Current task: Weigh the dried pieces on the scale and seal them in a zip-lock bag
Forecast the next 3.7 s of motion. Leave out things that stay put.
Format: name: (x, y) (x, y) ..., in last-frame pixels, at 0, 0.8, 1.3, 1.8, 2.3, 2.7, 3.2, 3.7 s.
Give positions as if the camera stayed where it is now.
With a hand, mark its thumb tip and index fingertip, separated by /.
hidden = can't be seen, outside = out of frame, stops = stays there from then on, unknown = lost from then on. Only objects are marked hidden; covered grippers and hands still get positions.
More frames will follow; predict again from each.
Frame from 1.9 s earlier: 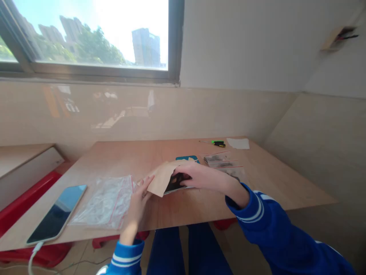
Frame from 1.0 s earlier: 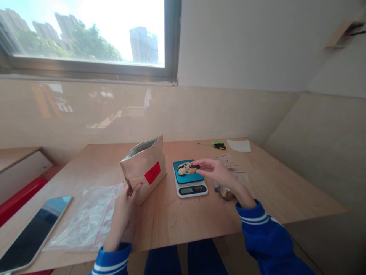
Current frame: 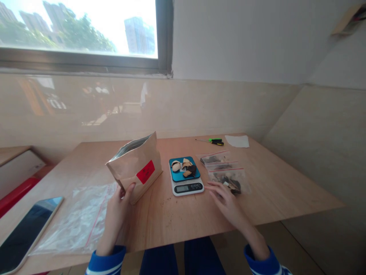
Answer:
brown paper pouch with red label: (137, 167) (139, 159) stops
clear zip-lock bag: (77, 218) (77, 218) (92, 212) (111, 207) (164, 213) (167, 212) (171, 205) (177, 203)
left hand: (133, 185)/(132, 184) (133, 174)/(129, 173) (104, 202)/(104, 197) (128, 212)/(123, 196) (144, 208)/(144, 200) (159, 198)/(157, 198) (162, 192)/(158, 196) (166, 186)/(163, 188)
right hand: (211, 192)/(204, 189) (211, 204)/(203, 203) (217, 212)/(209, 208) (193, 219)/(184, 211) (184, 208)/(181, 209) (184, 175)/(184, 162) (189, 168)/(187, 164) (176, 177)/(170, 171)

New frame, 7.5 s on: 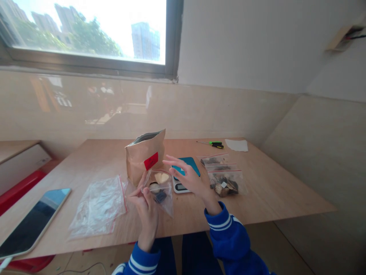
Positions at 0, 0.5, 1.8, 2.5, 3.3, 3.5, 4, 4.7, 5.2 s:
handful of dried brown and cream pieces: (158, 190) (169, 190) (196, 212) (195, 213) (194, 218) (195, 214) (196, 223) (191, 224) (191, 223)
clear zip-lock bag: (160, 192) (170, 190) (195, 215) (195, 215) (193, 218) (194, 213) (193, 220) stops
left hand: (145, 187)/(144, 177) (154, 199)/(155, 189) (167, 200)/(168, 200) (173, 200)/(171, 199) (171, 203)/(169, 205) (173, 208)/(173, 206) (170, 208)/(169, 208) (172, 213)/(169, 206) (175, 209)/(172, 208)
right hand: (171, 168)/(164, 162) (182, 186)/(177, 175) (225, 196)/(214, 195) (216, 197)/(209, 192) (214, 201)/(210, 200) (214, 201)/(208, 196) (214, 202)/(209, 200) (202, 203)/(199, 197) (203, 202)/(200, 202)

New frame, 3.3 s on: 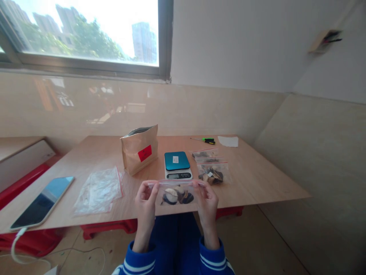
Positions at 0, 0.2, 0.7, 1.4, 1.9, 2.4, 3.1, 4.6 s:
handful of dried brown and cream pieces: (177, 196) (178, 192) (178, 200) (174, 200) (174, 199) (177, 201) (178, 201) (176, 204)
left hand: (158, 184)/(157, 186) (159, 187)/(160, 186) (157, 187)/(157, 188) (157, 190)/(157, 187) (161, 188)/(159, 189) (163, 186)/(162, 187) (167, 190)/(166, 185) (173, 191)/(172, 191)
right hand: (194, 183)/(193, 183) (194, 182)/(191, 180) (195, 184)/(192, 184) (184, 184)/(183, 180) (185, 184)/(183, 185) (192, 185)/(187, 186) (188, 186)/(187, 178) (178, 190)/(177, 189)

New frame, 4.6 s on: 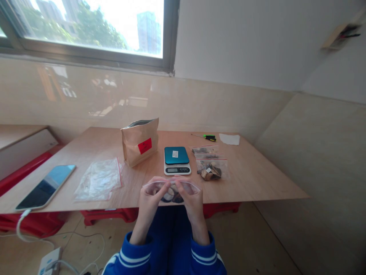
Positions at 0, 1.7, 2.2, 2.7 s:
handful of dried brown and cream pieces: (172, 195) (183, 189) (211, 177) (221, 178)
clear zip-lock bag: (172, 191) (179, 187) (210, 177) (219, 175)
left hand: (171, 183)/(169, 183) (159, 167)/(173, 177) (137, 155)/(147, 157) (134, 121)/(130, 120)
right hand: (176, 182)/(174, 181) (199, 168)/(190, 177) (226, 162)/(233, 158) (198, 162)/(202, 152)

